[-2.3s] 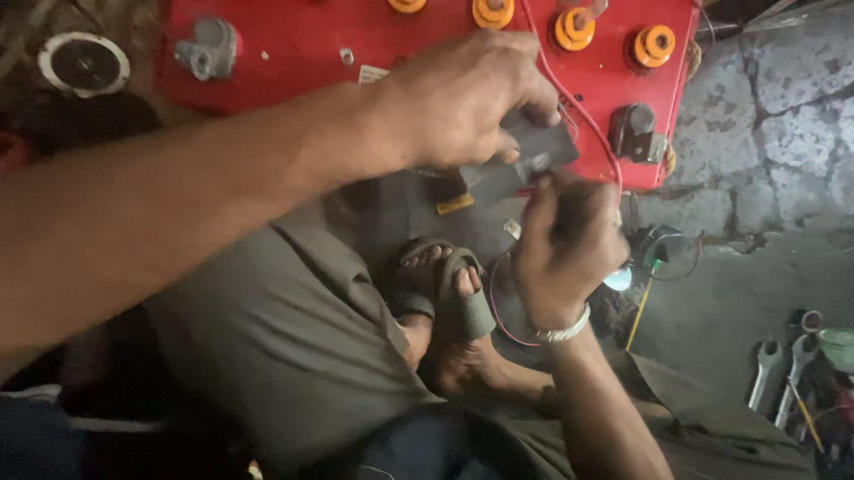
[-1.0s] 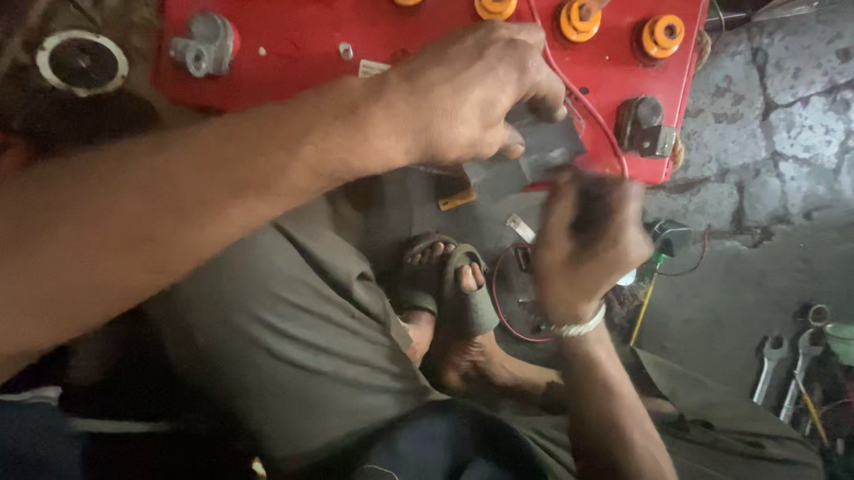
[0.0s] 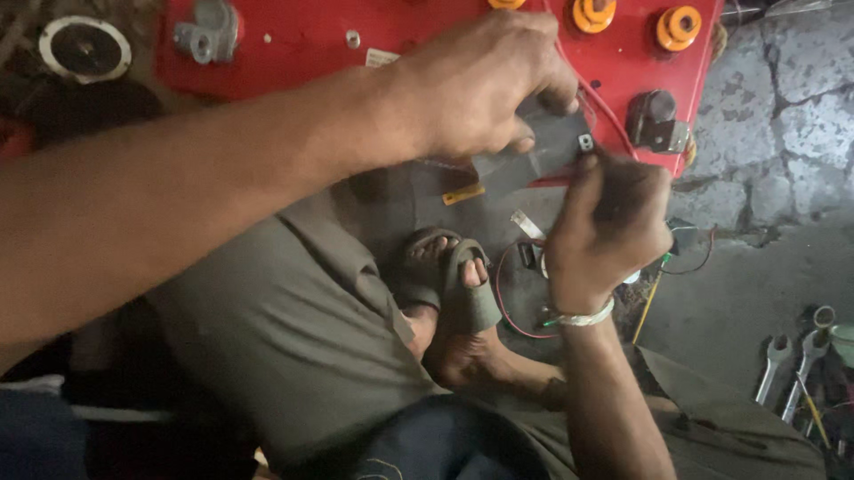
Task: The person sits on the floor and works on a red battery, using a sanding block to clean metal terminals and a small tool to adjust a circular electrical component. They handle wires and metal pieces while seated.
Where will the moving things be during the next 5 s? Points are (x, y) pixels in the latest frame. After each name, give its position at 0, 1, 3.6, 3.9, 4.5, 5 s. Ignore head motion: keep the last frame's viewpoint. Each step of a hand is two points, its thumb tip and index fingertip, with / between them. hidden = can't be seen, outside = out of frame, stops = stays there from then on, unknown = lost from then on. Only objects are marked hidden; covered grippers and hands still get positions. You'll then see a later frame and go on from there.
dark grey sandpaper piece: (536, 149) (544, 146) hidden hidden hidden (563, 115)
small metal contact strip with hole: (586, 144) (546, 157) hidden hidden (537, 284) hidden
right hand: (582, 170)/(586, 178) (563, 179)/(572, 176) (525, 266)/(521, 257) (573, 316)/(562, 295) (558, 287)/(554, 276) (582, 276)/(582, 271)

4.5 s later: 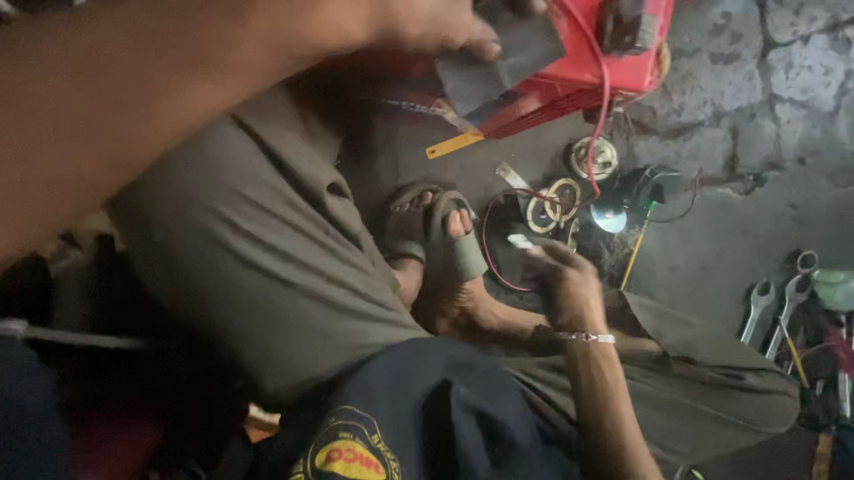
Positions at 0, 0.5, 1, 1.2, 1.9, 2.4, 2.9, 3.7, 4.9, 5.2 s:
dark grey sandpaper piece: hidden (528, 43) (511, 52) (511, 58) (511, 83) (513, 82) (514, 82) (513, 86) (575, 230) (583, 251)
small metal contact strip with hole: (524, 245) hidden hidden hidden (547, 239) (562, 262) (549, 237) (528, 201) (643, 291) (607, 280)
right hand: (545, 246)/(543, 236) (573, 236)/(572, 231) (523, 248)/(525, 247) (526, 248)/(525, 237) (574, 266)/(554, 228) (637, 294)/(577, 249) (553, 265)/(572, 238) (543, 225)/(554, 209) (625, 298)/(624, 278) (600, 291)/(598, 276)

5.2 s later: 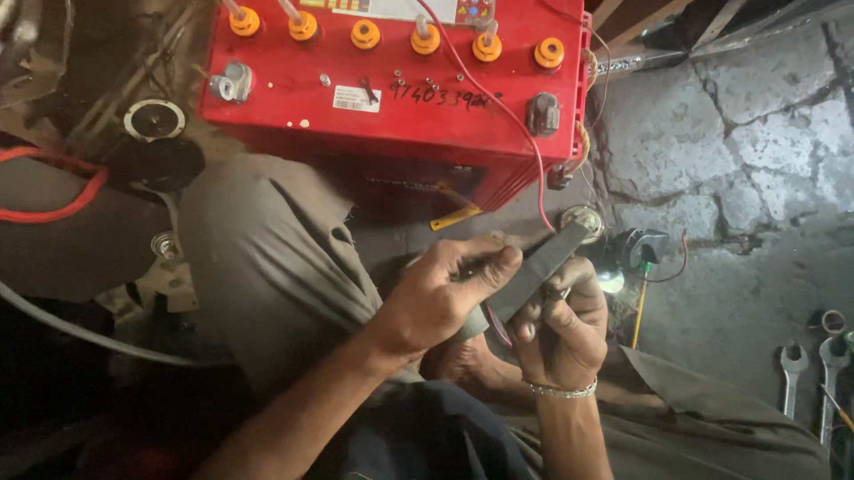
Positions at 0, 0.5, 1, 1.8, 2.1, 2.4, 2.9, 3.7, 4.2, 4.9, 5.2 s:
dark grey sandpaper piece: (536, 269) (521, 270) (524, 301) (531, 306) (519, 286) (501, 275) (462, 282) (480, 273) (468, 272) stops
small metal contact strip with hole: (563, 293) (544, 299) (542, 331) (563, 328) (528, 315) (532, 324) (520, 257) (481, 246) (472, 236) (465, 238) (463, 238)
left hand: (517, 258)/(538, 269) (505, 273)/(512, 267) (514, 299)/(532, 279) (523, 313)/(526, 253) (494, 292)/(505, 267) (491, 306)/(494, 256) (442, 290)/(459, 272) (459, 281)/(480, 275) (454, 271)/(468, 268) (463, 286)/(474, 282) (454, 290)/(454, 293)
right hand: (557, 302)/(557, 291) (545, 304)/(545, 291) (545, 322)/(544, 310) (548, 319)/(541, 277) (523, 304)/(525, 272) (526, 316)/(528, 306) (536, 278)/(534, 253) (501, 274)/(490, 265) (481, 260)/(478, 247) (482, 259)/(473, 252) (477, 263)/(467, 254)

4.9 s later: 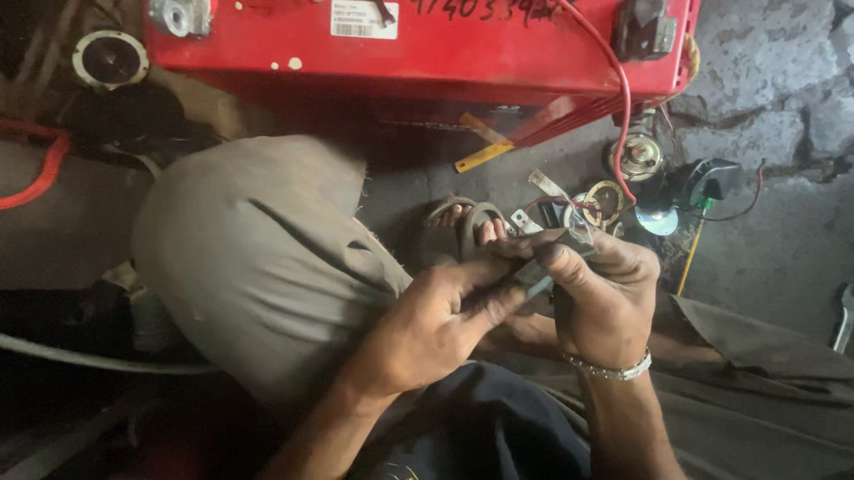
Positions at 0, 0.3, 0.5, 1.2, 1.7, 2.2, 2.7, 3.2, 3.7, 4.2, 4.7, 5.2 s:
dark grey sandpaper piece: (536, 271) (529, 272) (539, 271) (555, 261) (580, 182) (575, 102) (580, 99) (583, 91) (579, 75) (581, 93) (583, 110) (588, 114)
small metal contact strip with hole: (524, 223) (521, 223) (529, 228) (519, 166) (538, 55) (531, 72) (552, 85) hidden hidden hidden hidden (552, 104)
left hand: (526, 293)/(536, 282) (507, 288)/(505, 287) (526, 304)/(520, 285) (498, 166)/(499, 146) (520, 49)/(508, 54) (528, 61)/(509, 52) (515, 80)/(517, 64) (509, 79)/(509, 77) (509, 79)/(513, 70) (512, 83)/(519, 72) (523, 75)/(526, 54) (526, 78)/(532, 55)
right hand: (547, 253)/(532, 240) (540, 258)/(524, 242) (551, 259)/(533, 250) (582, 249)/(550, 239) (607, 149)/(601, 138) (567, 80)/(595, 78) (560, 81)/(597, 76) (559, 77)/(598, 67) (559, 73)/(597, 67) (565, 90)/(597, 77) (560, 83)/(603, 63) (568, 89)/(613, 73)

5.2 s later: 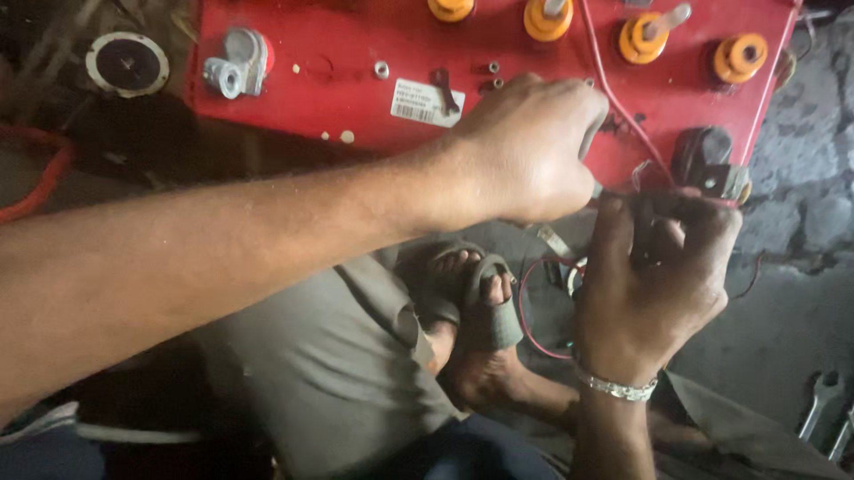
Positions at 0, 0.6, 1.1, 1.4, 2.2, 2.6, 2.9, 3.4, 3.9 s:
dark grey sandpaper piece: (639, 220) (648, 214) (642, 246) (641, 256) (633, 251) (619, 253) (622, 220) (611, 210) (607, 200)
small metal contact strip with hole: (595, 192) (595, 192) (594, 193) (579, 194) (578, 218) (577, 172) (579, 180) (575, 179) (560, 178)
left hand: (573, 163)/(580, 140) (577, 168)/(577, 138) (552, 162)/(565, 161) (561, 158)/(572, 154) (573, 191)/(602, 150) (535, 176)/(561, 174) (549, 183)/(567, 162) (567, 180)/(559, 152) (568, 168)/(557, 157)
right hand: (622, 191)/(671, 187) (628, 198)/(665, 192) (636, 229)/(664, 235) (630, 240)/(667, 240) (632, 237)/(663, 238) (625, 233)/(654, 233) (612, 203)/(646, 201) (591, 185)/(632, 187) (589, 180)/(640, 179)

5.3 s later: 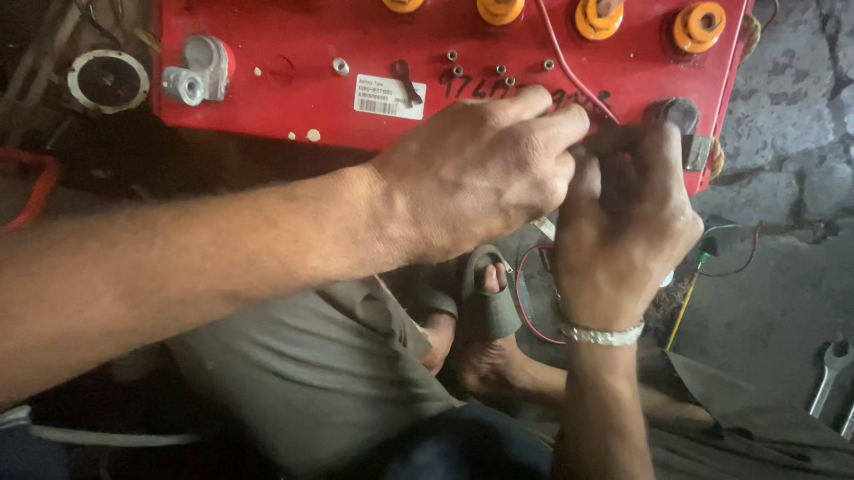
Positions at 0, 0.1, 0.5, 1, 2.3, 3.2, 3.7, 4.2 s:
dark grey sandpaper piece: (612, 173) (617, 176) (606, 177) (605, 175) (609, 197) (621, 172) (620, 198) (602, 186)
left hand: (530, 185)/(520, 181) (525, 187)/(514, 186) (527, 182)/(519, 180) (537, 180)/(529, 176) (544, 181)/(536, 176) (558, 183)/(546, 172) (518, 167)/(510, 149) (536, 160)/(558, 127)
right hand: (593, 157)/(615, 139) (594, 156)/(610, 144) (584, 165)/(591, 172) (581, 161)/(597, 174) (586, 161)/(602, 172) (595, 166)/(606, 178) (583, 168)/(596, 177) (569, 165)/(587, 175)

